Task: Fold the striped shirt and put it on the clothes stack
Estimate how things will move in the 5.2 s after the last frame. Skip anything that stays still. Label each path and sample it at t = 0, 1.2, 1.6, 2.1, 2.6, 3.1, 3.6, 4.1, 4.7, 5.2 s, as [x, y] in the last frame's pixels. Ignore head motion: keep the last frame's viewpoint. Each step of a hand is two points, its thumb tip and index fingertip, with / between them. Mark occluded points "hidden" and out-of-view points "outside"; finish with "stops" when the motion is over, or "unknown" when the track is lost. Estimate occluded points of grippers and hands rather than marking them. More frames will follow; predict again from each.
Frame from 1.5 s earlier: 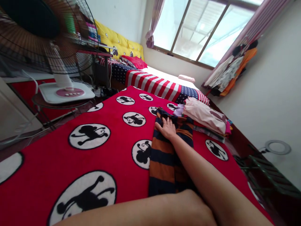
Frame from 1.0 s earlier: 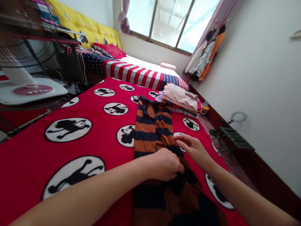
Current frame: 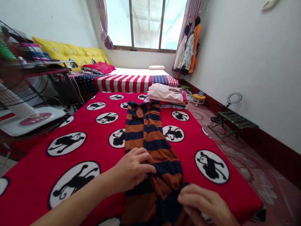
orange and navy striped shirt: [150, 160] [150, 152] [151, 146] [149, 141] [148, 143] [147, 151] [144, 148] [148, 141] [146, 135] [145, 136]
left hand: [148, 175]/[156, 174] [158, 173]/[162, 170] [156, 156]/[152, 134] unknown

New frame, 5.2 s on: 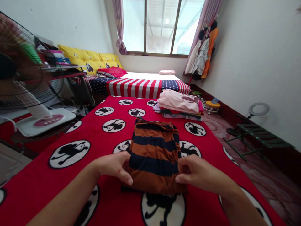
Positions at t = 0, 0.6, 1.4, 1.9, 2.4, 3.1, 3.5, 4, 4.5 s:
left hand: [133, 185]/[137, 176] [120, 187]/[124, 181] [129, 157]/[133, 143] [159, 136]/[160, 134] [162, 140]/[165, 131] [163, 142]/[163, 127] [168, 148]/[163, 127] [165, 141]/[162, 128] [159, 136]/[158, 127]
right hand: [179, 179]/[185, 178] [194, 189]/[190, 192] [182, 152]/[184, 155] [178, 148]/[177, 148] [172, 131]/[166, 125] [177, 121]/[178, 122] [170, 136]/[171, 130] [171, 155]/[173, 156] [160, 155]/[157, 153]

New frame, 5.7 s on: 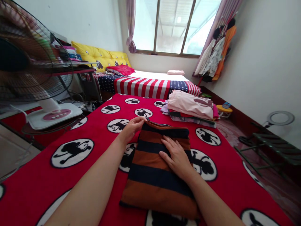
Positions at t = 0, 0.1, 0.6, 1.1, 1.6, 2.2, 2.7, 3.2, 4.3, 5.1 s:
left hand: [146, 120]/[147, 121] [146, 121]/[146, 123] [143, 118]/[144, 117] [147, 124]/[146, 122] [141, 123]/[145, 118] [171, 147]/[174, 137] [169, 148]/[174, 141] [170, 148]/[175, 142] [170, 149]/[174, 141] [161, 135]/[163, 126]

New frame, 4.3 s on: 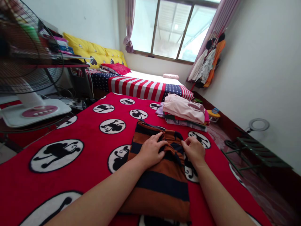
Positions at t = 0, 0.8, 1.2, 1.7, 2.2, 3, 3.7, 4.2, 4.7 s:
orange and navy striped shirt: [158, 168] [158, 166] [156, 165] [156, 162] [159, 169] [160, 170] [158, 168] [155, 143] hidden
left hand: [164, 152]/[169, 144] [156, 137]/[159, 128] [163, 147]/[162, 136] [155, 145]/[152, 131] [133, 193]/[128, 188] [117, 197]/[114, 197] [135, 155]/[136, 152] [110, 139]/[116, 140] unknown
right hand: [184, 141]/[186, 145] [182, 140]/[182, 140] [164, 149]/[164, 138] [171, 148]/[178, 138] [197, 225]/[197, 225] outside [149, 221]/[145, 184] [156, 129]/[150, 128] unknown

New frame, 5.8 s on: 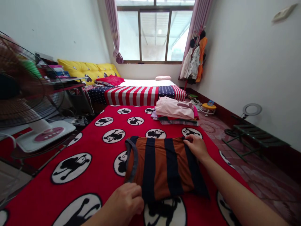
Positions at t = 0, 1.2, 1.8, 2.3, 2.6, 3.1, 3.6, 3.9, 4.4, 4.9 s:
orange and navy striped shirt: [164, 166] [161, 167] [159, 168] [162, 168] [157, 171] [153, 113] [179, 109] stops
left hand: [140, 203]/[140, 213] [159, 181]/[156, 152] [157, 154]/[153, 141] [145, 152]/[141, 141] [135, 143]/[135, 137] [121, 139]/[119, 136] [128, 141]/[124, 136] [130, 142]/[126, 136] [129, 142]/[128, 137] [160, 117]/[160, 117]
right hand: [184, 141]/[185, 141] [174, 182]/[171, 159] [162, 154]/[162, 142] [183, 154]/[192, 151] [182, 165]/[180, 161] [143, 71]/[146, 79] [194, 95]/[194, 99] [185, 115]/[187, 111] [141, 160]/[140, 148] [144, 160]/[140, 152]

